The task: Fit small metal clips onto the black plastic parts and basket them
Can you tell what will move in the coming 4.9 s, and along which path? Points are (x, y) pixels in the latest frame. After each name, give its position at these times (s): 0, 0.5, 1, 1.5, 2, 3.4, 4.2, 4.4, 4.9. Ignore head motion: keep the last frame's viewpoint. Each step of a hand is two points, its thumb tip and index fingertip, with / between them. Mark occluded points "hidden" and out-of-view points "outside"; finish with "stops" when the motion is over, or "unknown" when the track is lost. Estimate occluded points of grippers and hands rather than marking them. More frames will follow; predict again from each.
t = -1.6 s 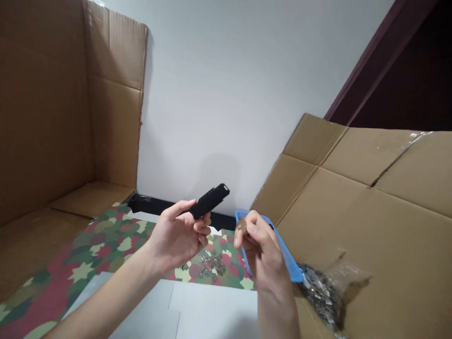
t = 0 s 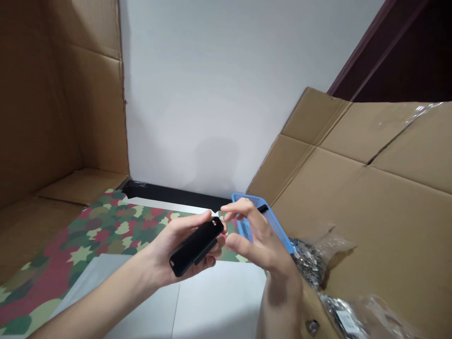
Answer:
black plastic housing: (196, 247) (193, 233) (195, 231) (196, 231) (195, 229) (200, 222) (196, 240) (196, 240) (224, 214)
left hand: (212, 210)/(220, 228) (206, 218)/(208, 225) (210, 227)/(200, 241) (210, 229)/(198, 241) (211, 223)/(200, 235) (205, 205)/(216, 217) (190, 214)/(201, 211) (190, 215)/(199, 213) (175, 220)/(173, 223)
right hand: (223, 232)/(219, 213) (210, 233)/(210, 228) (205, 234)/(204, 228) (205, 235)/(205, 232) (205, 234)/(205, 227) (205, 233)/(209, 220) (192, 264)/(195, 239) (192, 265)/(195, 239) (220, 230)/(226, 222)

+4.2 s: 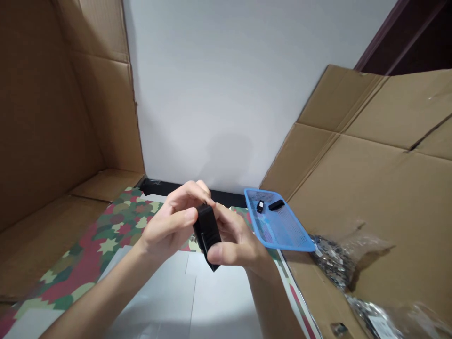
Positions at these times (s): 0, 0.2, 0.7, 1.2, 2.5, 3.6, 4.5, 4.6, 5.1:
black plastic housing: (208, 235) (207, 236) (236, 212) (246, 213) (265, 245) (265, 241) (232, 249) (231, 249) (240, 236)
small metal clip: hidden hidden hidden hidden (227, 225) (228, 235) hidden hidden hidden
left hand: (199, 210)/(210, 207) (198, 211)/(208, 208) (187, 216)/(185, 218) (176, 234)/(173, 234) (224, 221)/(226, 225) (234, 249)/(234, 223) (224, 242)/(231, 238) (222, 241)/(231, 238) (221, 232)/(219, 216)
right hand: (203, 260)/(206, 234) (202, 261)/(206, 235) (231, 226)/(237, 218) (241, 230)/(244, 219) (238, 244)/(257, 225) (252, 261)/(262, 226) (220, 243)/(221, 234) (220, 240)/(221, 233) (230, 231)/(231, 228)

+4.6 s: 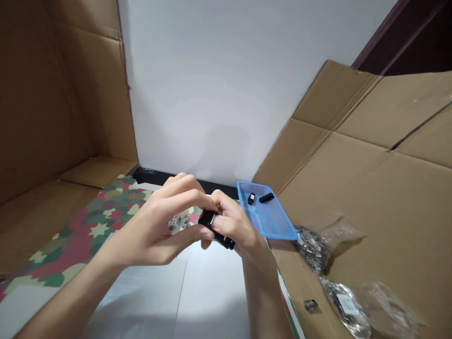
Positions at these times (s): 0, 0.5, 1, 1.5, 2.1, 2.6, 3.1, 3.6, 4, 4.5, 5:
black plastic housing: (216, 229) (225, 217) (219, 215) (221, 232) (224, 242) (227, 240) (227, 244) (225, 230) (212, 259) (207, 256) (209, 259)
left hand: (208, 222)/(217, 218) (207, 212)/(206, 198) (204, 215)/(203, 211) (199, 216)/(208, 205) (210, 233)/(220, 219) (211, 236)/(225, 217) (208, 234)/(218, 227) (203, 218)/(208, 206) (180, 278)/(182, 269) (178, 266)/(178, 264) (176, 251)/(171, 253)
right hand: (206, 221)/(208, 215) (216, 213)/(217, 211) (214, 217)/(214, 213) (219, 215)/(204, 226) (218, 222)/(196, 238) (222, 226)/(204, 245) (216, 226)/(203, 249) (221, 217)/(206, 218) (206, 247)/(208, 250) (201, 250)/(204, 252) (203, 245)/(206, 249)

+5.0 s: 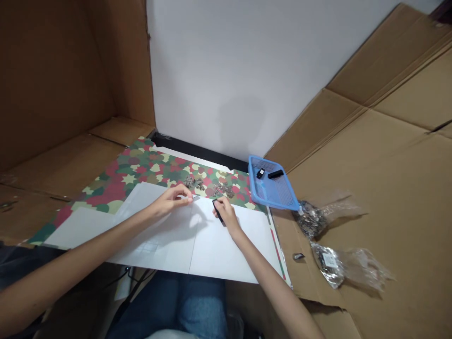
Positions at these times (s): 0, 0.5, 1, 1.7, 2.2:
black plastic housing: (219, 212) (221, 217) (219, 220) (220, 224) (222, 230)
small white label sticker: (196, 198) (217, 220) (216, 222) (219, 226) hidden
left hand: (195, 199)/(190, 202) (213, 221)/(210, 226) (213, 222)/(210, 226) (214, 221)/(218, 208) (220, 238)/(222, 213)
right hand: (216, 202)/(217, 205) (235, 206)/(217, 205) (231, 207)/(216, 207) (231, 208)/(216, 213) (229, 214)/(215, 221)

